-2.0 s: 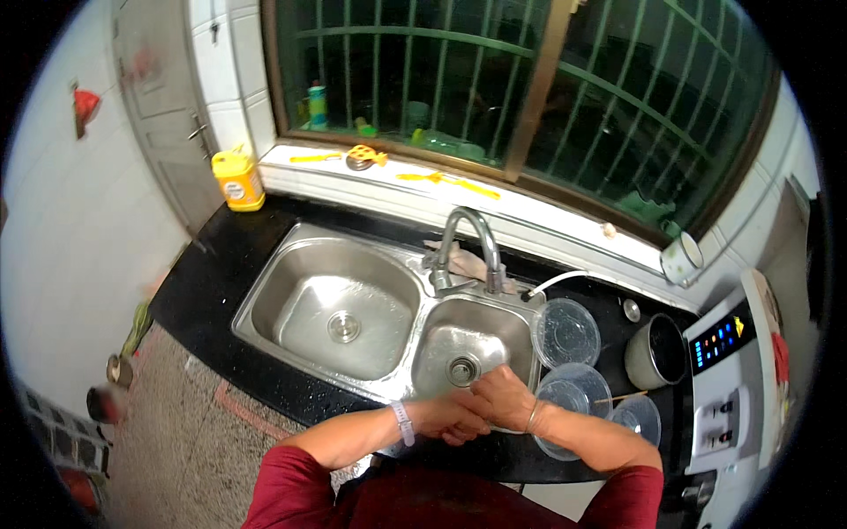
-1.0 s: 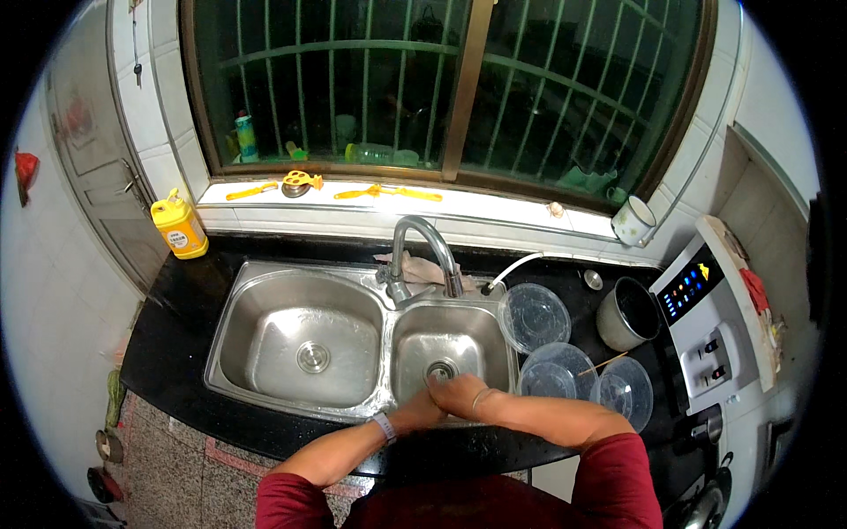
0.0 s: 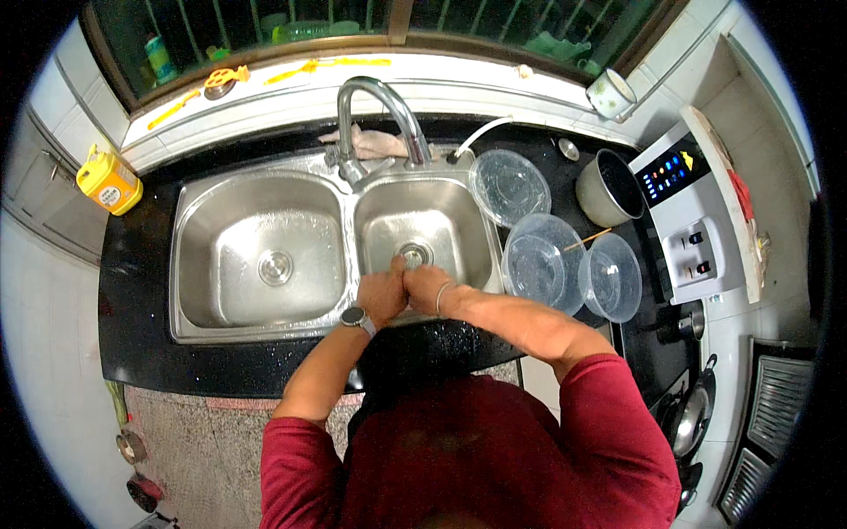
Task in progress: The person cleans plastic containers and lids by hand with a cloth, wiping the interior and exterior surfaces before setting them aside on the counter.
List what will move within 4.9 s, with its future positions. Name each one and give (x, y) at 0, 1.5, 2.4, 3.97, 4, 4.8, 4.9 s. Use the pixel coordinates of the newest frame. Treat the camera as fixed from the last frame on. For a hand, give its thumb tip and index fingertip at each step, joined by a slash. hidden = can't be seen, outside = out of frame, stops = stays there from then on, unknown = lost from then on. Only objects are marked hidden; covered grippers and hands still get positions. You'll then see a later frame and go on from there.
yellow cloth: hidden (462, 335) (613, 355) (560, 365) (562, 361) (525, 283) (522, 284)
left hand: (404, 285)/(396, 263) (449, 327)/(459, 320) (622, 334)/(615, 317) (550, 336)/(548, 332) (548, 334)/(546, 329) (490, 263)/(477, 238) (493, 267)/(487, 238)
right hand: (415, 295)/(415, 290) (475, 332)/(474, 329) (621, 369)/(615, 363) (589, 360)/(587, 351) (592, 358)/(589, 350) (529, 307)/(520, 289) (517, 317)/(503, 299)

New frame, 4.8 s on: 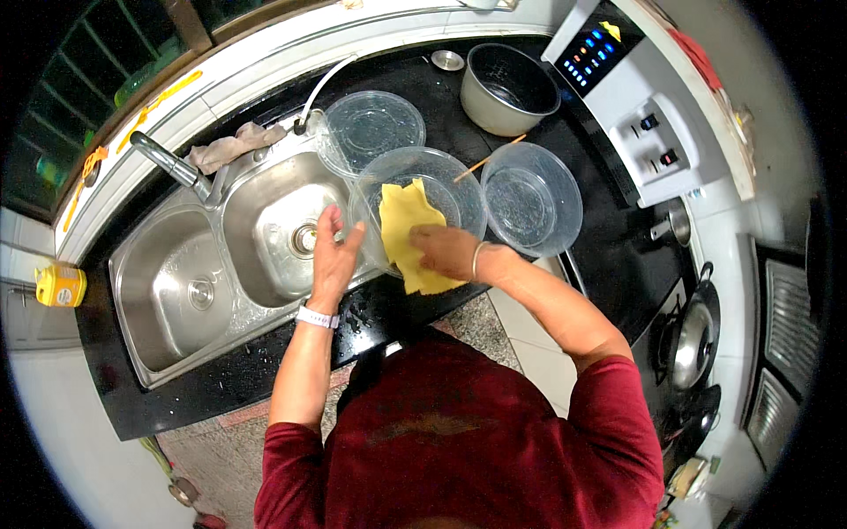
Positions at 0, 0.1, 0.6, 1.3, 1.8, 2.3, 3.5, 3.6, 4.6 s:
yellow cloth: (413, 235) (413, 236) (408, 231) (401, 236) (391, 219) (431, 217) (406, 262) (427, 258) (453, 266)
round clear plastic container: (418, 212) (420, 216) (424, 234) (434, 243) (431, 251) (423, 263) (424, 308) (415, 302) (412, 295)
left hand: (355, 229)/(336, 205) (363, 231)/(349, 200) (364, 250)/(362, 214) (369, 252)/(372, 211) (378, 247)/(374, 216) (363, 264)/(361, 230) (375, 263)/(383, 246) (357, 272)/(363, 253) (361, 274)/(370, 258)
right hand: (425, 261)/(408, 244) (417, 276)/(394, 259) (411, 249)/(393, 218) (400, 279)/(387, 267) (404, 249)/(382, 231) (446, 210)/(452, 202) (409, 255)/(412, 244) (436, 257)/(443, 251) (459, 264)/(462, 258)

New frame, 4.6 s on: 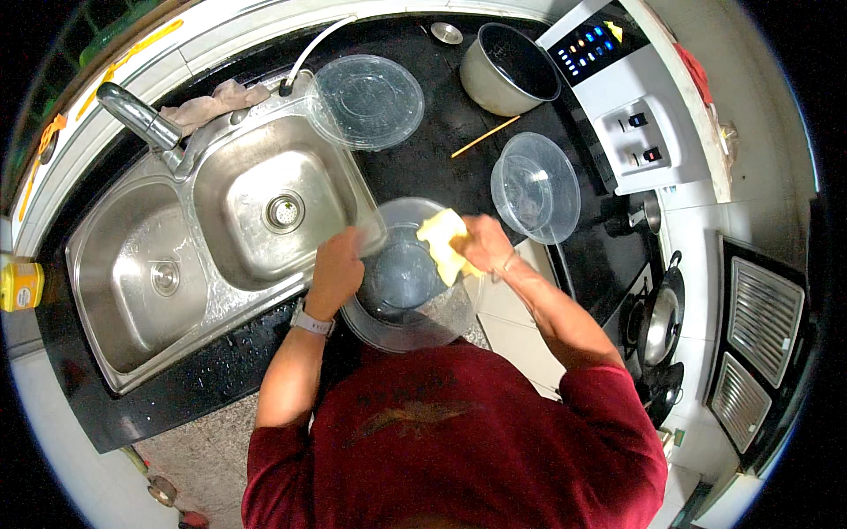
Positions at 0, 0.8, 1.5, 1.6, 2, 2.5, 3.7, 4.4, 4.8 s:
yellow cloth: (446, 243) (444, 240) (456, 263) (456, 249) (429, 234) (459, 263) (389, 272) (389, 269) (512, 262)
round clear plastic container: (409, 274) (409, 275) (410, 283) (413, 277) (429, 292) (410, 285) (426, 275) stops
left hand: (350, 251)/(359, 234) (351, 247)/(349, 218) (356, 262)/(359, 242) (356, 257)/(358, 235) (379, 256)/(393, 243) (370, 239)/(372, 209) (364, 271)/(380, 238) (356, 270)/(368, 237) (379, 261)/(375, 221)
right hand: (454, 242)/(455, 236) (455, 236)/(450, 228) (462, 265)/(461, 260) (463, 246)/(463, 239) (442, 238)/(434, 231) (467, 256)/(465, 249) (393, 314)/(380, 306) (394, 297)/(384, 287) (519, 246)/(517, 242)

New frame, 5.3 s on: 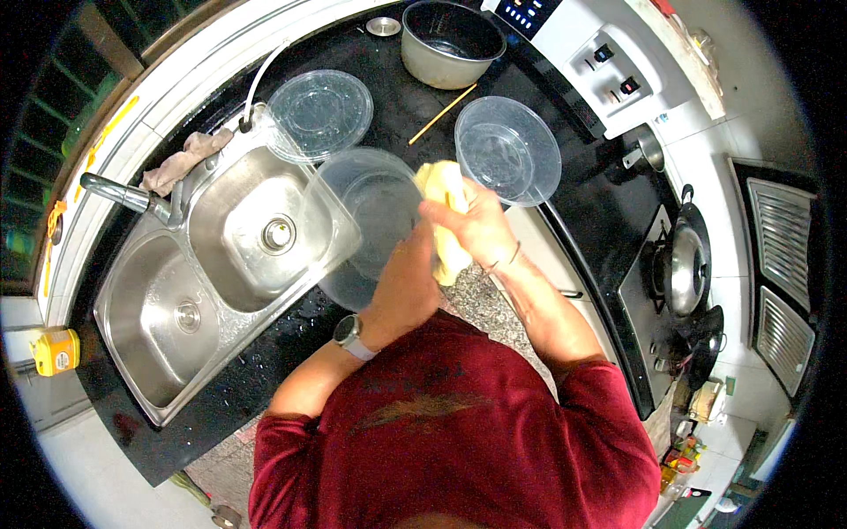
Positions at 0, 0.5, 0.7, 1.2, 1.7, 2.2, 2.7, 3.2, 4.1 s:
yellow cloth: (443, 212) (346, 243) (334, 169) (339, 139) (352, 128) (330, 148) (376, 182) (386, 249) (408, 209)
round clear plastic container: (367, 230) (349, 221) (347, 229) (337, 211) (335, 204) (332, 210) (322, 214) (319, 173) (332, 165)
left hand: (441, 268)/(428, 214) (307, 257)/(312, 210) (298, 269)/(311, 209) (290, 271)/(284, 204) (316, 262)/(313, 191) (351, 281)/(351, 231) (354, 290)/(329, 213) (359, 248)/(380, 200) (303, 240)/(261, 190)
right hand: (425, 204)/(427, 193) (357, 314)/(333, 262) (346, 227)/(329, 181) (335, 199)/(324, 147) (364, 180)/(352, 145) (308, 204)/(285, 163) (394, 164)/(358, 175) (402, 205)/(378, 208) (404, 172)/(403, 186)

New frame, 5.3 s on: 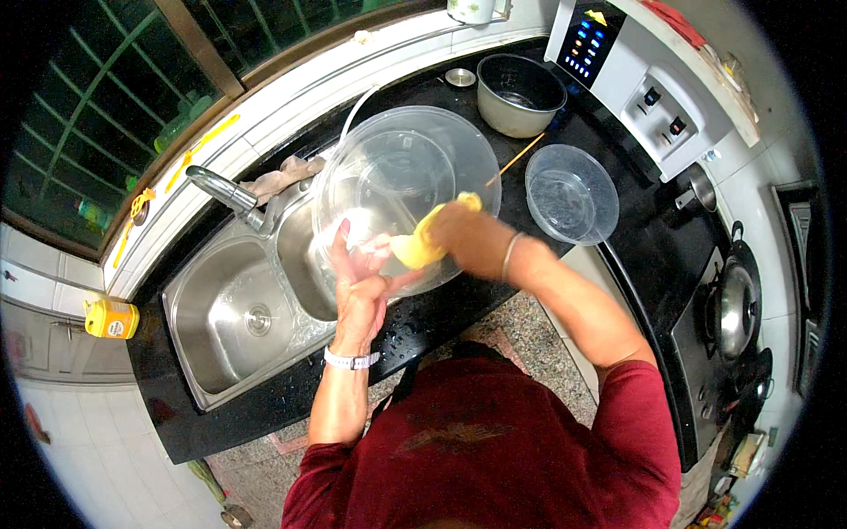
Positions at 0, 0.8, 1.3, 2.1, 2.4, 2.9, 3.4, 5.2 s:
yellow cloth: (427, 238) (444, 168) (345, 189) (419, 185) (395, 253) (539, 317) (577, 337) (411, 306)
round clear plastic container: (406, 200) (386, 195) (405, 199) (395, 202) (398, 205) (408, 182) (586, 246) (652, 247)
left hand: (390, 288)/(349, 221) (369, 285)/(332, 216) (381, 285)/(364, 222) (376, 277)/(338, 219) (370, 269)/(339, 216) (387, 253)/(380, 210) (570, 261)/(562, 229) (422, 305)/(429, 290)
right hand: (448, 246)/(439, 241) (437, 208)/(443, 202) (334, 219)/(334, 212) (415, 202)/(413, 195) (399, 282)/(392, 277) (541, 308)/(526, 302) (596, 304)/(580, 305) (409, 295)/(415, 285)

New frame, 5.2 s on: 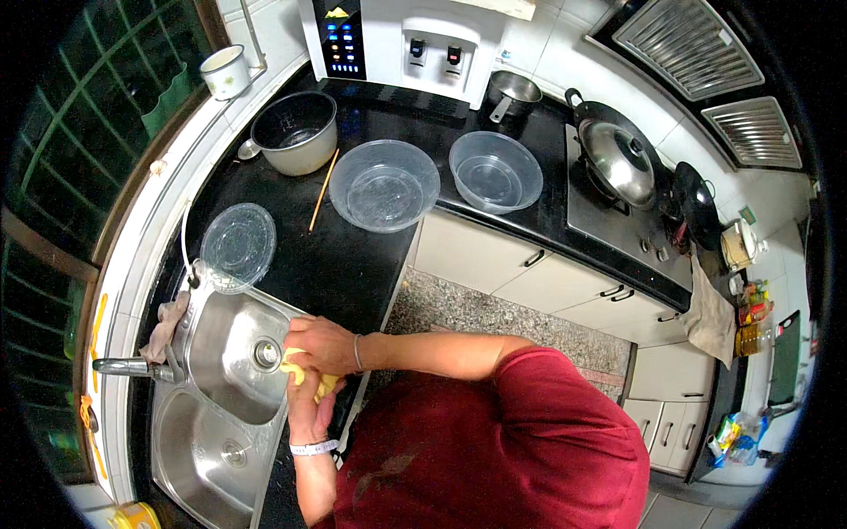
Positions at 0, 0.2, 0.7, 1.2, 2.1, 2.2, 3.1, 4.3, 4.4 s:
yellow cloth: (304, 373) (286, 382) (281, 407) (251, 423) (239, 387) (212, 393) hidden hidden hidden
left hand: (308, 367)/(310, 351) (306, 385)/(299, 375) (299, 404)/(289, 391) (284, 430)/(281, 422) (234, 395)/(227, 386) (226, 392)/(217, 381) (271, 402)/(264, 389) (239, 385)/(233, 381) (238, 385)/(232, 378)
right hand: (297, 365)/(297, 353) (287, 381)/(271, 364) (299, 406)/(270, 397) (282, 440)/(256, 440) (256, 399)/(249, 393) (240, 393)/(216, 386) (266, 415)/(256, 403) (242, 413)/(230, 401) (248, 416)/(239, 404)

